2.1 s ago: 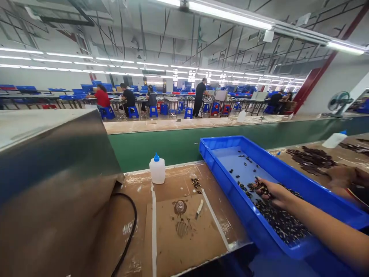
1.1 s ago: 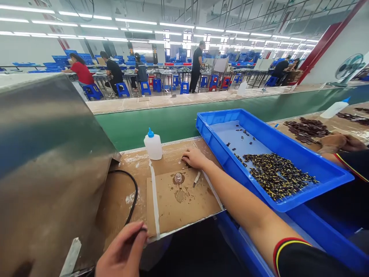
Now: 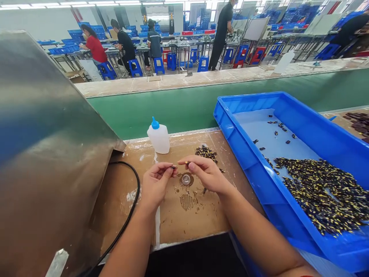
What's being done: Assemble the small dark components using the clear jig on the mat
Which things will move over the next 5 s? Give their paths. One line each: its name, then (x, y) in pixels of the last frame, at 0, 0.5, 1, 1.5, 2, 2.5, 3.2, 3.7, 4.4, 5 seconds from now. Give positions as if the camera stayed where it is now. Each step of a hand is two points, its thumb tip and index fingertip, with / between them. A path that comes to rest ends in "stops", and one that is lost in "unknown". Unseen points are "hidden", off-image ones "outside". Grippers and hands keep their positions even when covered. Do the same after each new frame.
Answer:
small black and gold component: (187, 163) (183, 167) (183, 166) (188, 166) (193, 166) (185, 177) (184, 179) (184, 178) (185, 175) (184, 171)
left hand: (174, 168)/(173, 166) (175, 171)/(176, 165) (178, 173)/(178, 170) (174, 168)/(171, 169) (175, 170)/(171, 169) (172, 168)/(168, 167) (170, 167)/(166, 166) (170, 167)/(167, 166) (170, 167)/(167, 167) (170, 174)/(167, 173)
right hand: (188, 165)/(179, 164) (188, 166)/(181, 162) (181, 170)/(181, 165) (192, 155)/(193, 155) (191, 163)/(194, 164) (190, 175)/(184, 177) (189, 178)/(183, 180) (189, 178)/(183, 180) (190, 174)/(185, 176) (187, 170)/(185, 169)

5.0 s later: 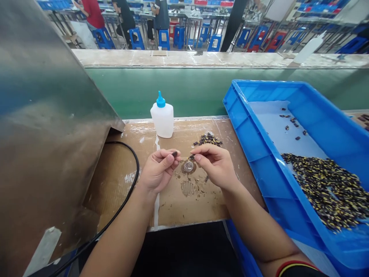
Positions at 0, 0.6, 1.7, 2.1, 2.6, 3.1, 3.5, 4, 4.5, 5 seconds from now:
small dark plastic shell: (175, 155) (178, 155) (180, 157) (180, 157) (182, 155) (183, 152) (183, 152) (182, 153) (184, 153) (178, 152)
small black and gold component: (191, 157) (184, 158) (184, 159) (184, 158) (185, 156) (186, 153) (186, 155) (185, 154) (186, 153) (181, 154)
left hand: (176, 158)/(172, 157) (179, 159)/(172, 157) (181, 161)/(174, 159) (182, 160)/(175, 159) (183, 160)/(179, 158) (183, 157)/(181, 152) (183, 157)/(180, 154) (183, 158)/(182, 154) (183, 157)/(183, 155) (179, 155)/(179, 154)
right hand: (194, 156)/(191, 155) (187, 165)/(186, 159) (188, 164)/(184, 159) (189, 164)/(185, 160) (190, 161)/(186, 158) (194, 158)/(189, 159) (192, 159)/(186, 162) (191, 158)/(188, 158) (191, 154)/(187, 152) (183, 158)/(181, 155)

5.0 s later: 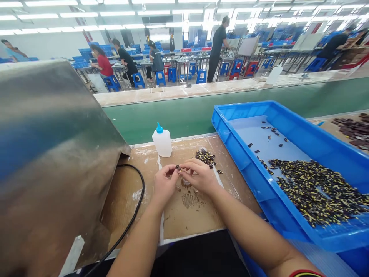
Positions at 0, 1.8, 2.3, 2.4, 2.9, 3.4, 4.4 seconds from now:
right hand: (181, 171)/(179, 169) (253, 225)/(256, 226) (253, 225)/(256, 224) (253, 225)/(256, 224) (253, 225)/(257, 226) (253, 226)/(257, 227) (263, 235)/(267, 241)

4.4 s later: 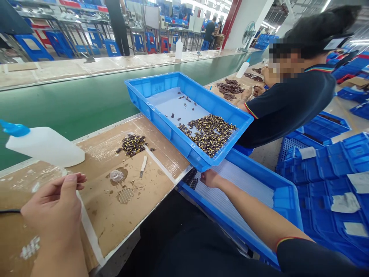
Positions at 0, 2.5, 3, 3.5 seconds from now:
small black and gold component: hidden (100, 147) (95, 151) (86, 158)
right hand: (198, 180)/(201, 182) (102, 152)/(95, 149) (95, 157)/(91, 154) (77, 155)/(86, 159)

